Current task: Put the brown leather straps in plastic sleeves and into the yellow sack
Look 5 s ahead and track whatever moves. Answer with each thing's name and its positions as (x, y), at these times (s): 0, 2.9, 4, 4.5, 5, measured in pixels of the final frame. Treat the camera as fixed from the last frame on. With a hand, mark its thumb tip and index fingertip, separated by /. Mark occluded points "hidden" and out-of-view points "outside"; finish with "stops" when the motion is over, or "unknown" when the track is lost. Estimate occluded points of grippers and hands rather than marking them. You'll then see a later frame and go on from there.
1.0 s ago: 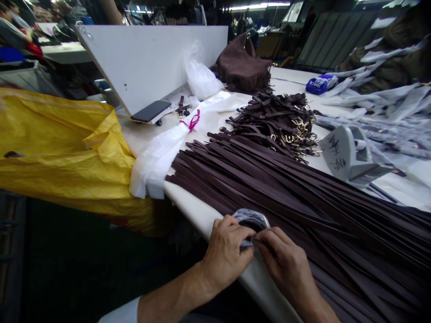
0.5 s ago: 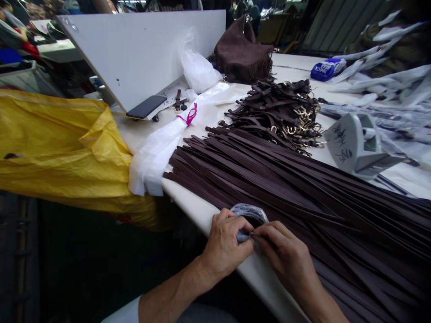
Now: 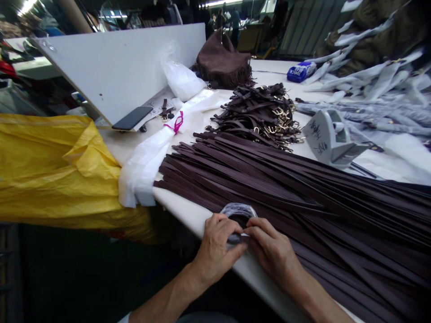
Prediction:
coiled brown strap in plastic sleeve: (238, 219) hidden (238, 218) (230, 200) (240, 209)
small piece of clear tape: hidden (366, 155) (248, 243) (247, 229) (252, 236)
right hand: (254, 236)/(244, 237) (364, 156)/(363, 163) (247, 248)/(251, 248) (263, 245)/(259, 240) (254, 239)/(253, 253)

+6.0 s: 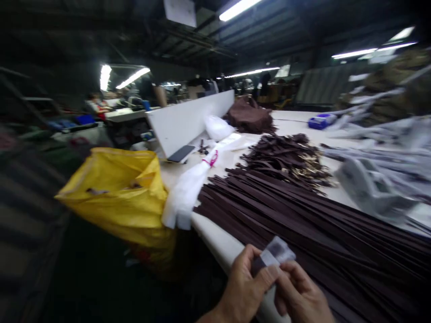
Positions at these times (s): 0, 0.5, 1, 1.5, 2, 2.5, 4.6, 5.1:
coiled brown strap in plastic sleeve: (271, 257) (114, 167) hidden hidden hidden hidden hidden hidden
long brown leather strap: hidden hidden hidden (397, 244) (391, 212) (345, 192) (292, 226) (338, 204)
left hand: (277, 271)/(269, 268) (118, 169)/(113, 170) (219, 188)/(220, 179) (376, 242)/(381, 238) unknown

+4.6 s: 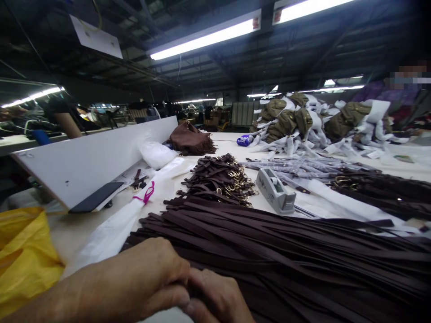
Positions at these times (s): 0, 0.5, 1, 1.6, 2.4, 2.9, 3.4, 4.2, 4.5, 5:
long brown leather strap: (191, 289) (229, 241) (258, 206) (269, 216) (276, 228) (270, 232) (277, 223) (270, 225) stops
short brown strap with gold buckle: hidden hidden (241, 165) (222, 226) (261, 243) (253, 242) (248, 254) (237, 263) (238, 265) (251, 252)
left hand: (183, 300)/(175, 310) (251, 203)/(253, 201) (256, 157)/(255, 166) (238, 223)/(253, 209) (283, 244)/(277, 247) (273, 239)/(264, 243) (268, 248)/(261, 251) (252, 248)/(249, 254) (254, 248)/(245, 259) (256, 251)/(243, 261)

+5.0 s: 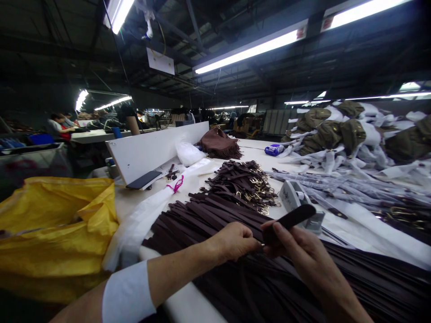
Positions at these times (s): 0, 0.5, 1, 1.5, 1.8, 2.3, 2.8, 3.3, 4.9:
long brown leather strap: (279, 225) (280, 228) (281, 226) (282, 236) (264, 224) (252, 229) (246, 235) (245, 242) hidden
short brown strap with gold buckle: (259, 246) (255, 242) (251, 237) (250, 238) (243, 234) (249, 215) (232, 199) (237, 207) hidden
left hand: (264, 246)/(251, 251) (257, 243)/(246, 247) (250, 237)/(242, 244) (251, 237)/(244, 236) (242, 220)/(232, 230) (247, 243)/(248, 254) (242, 227)/(244, 234) (239, 242)/(244, 246) (132, 214)/(129, 215)
right hand: (274, 226)/(263, 230) (280, 227)/(272, 224) (266, 231)/(262, 227) (270, 240)/(267, 236) (272, 215)/(262, 219) (260, 217)/(264, 220) (252, 227)/(256, 241) (245, 226)/(248, 237) unknown

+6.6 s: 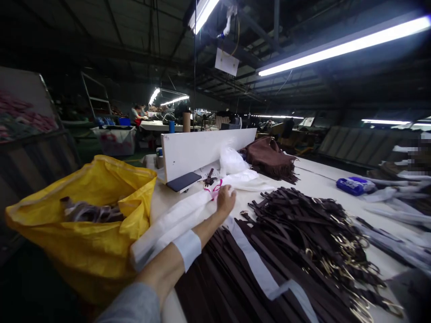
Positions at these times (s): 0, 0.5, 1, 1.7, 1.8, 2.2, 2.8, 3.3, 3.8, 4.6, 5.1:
left hand: (257, 206)/(253, 203) outside outside unknown

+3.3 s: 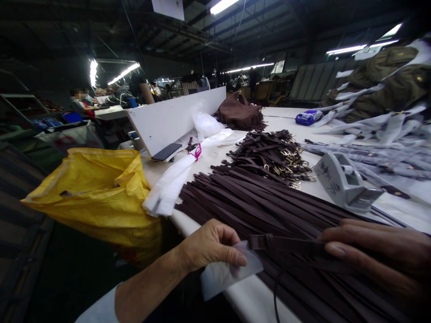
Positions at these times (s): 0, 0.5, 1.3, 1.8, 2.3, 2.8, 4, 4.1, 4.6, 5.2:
long brown leather strap: (281, 275) (285, 271) (272, 270) (269, 264) (268, 295) (261, 276) (253, 282) (252, 279) (251, 282) (255, 290)
short brown strap with gold buckle: (286, 245) (285, 245) (267, 251) (264, 234) (254, 229) (246, 233) (241, 234) (241, 235) (243, 240) (240, 246)
long translucent plastic sleeve: (230, 271) (230, 270) (241, 251) (242, 236) (240, 228) (241, 236) (235, 236) (236, 238) (240, 243) (234, 242)
left hand: (250, 266)/(241, 257) (248, 258)/(242, 258) (251, 237)/(247, 244) (249, 240)/(247, 234) (242, 229)/(248, 211) (246, 240)/(254, 208) (240, 226)/(237, 228) (245, 226)/(242, 227) (246, 255)/(245, 245) (240, 253)/(231, 242)
right hand: (330, 249)/(318, 246) (325, 254)/(314, 249) (291, 250)/(293, 258) (282, 238)/(284, 246) (263, 222)/(274, 241) (253, 231)/(260, 248) (248, 227)/(250, 245) (247, 230)/(248, 243) (253, 237)/(244, 231) (245, 236)/(247, 246)

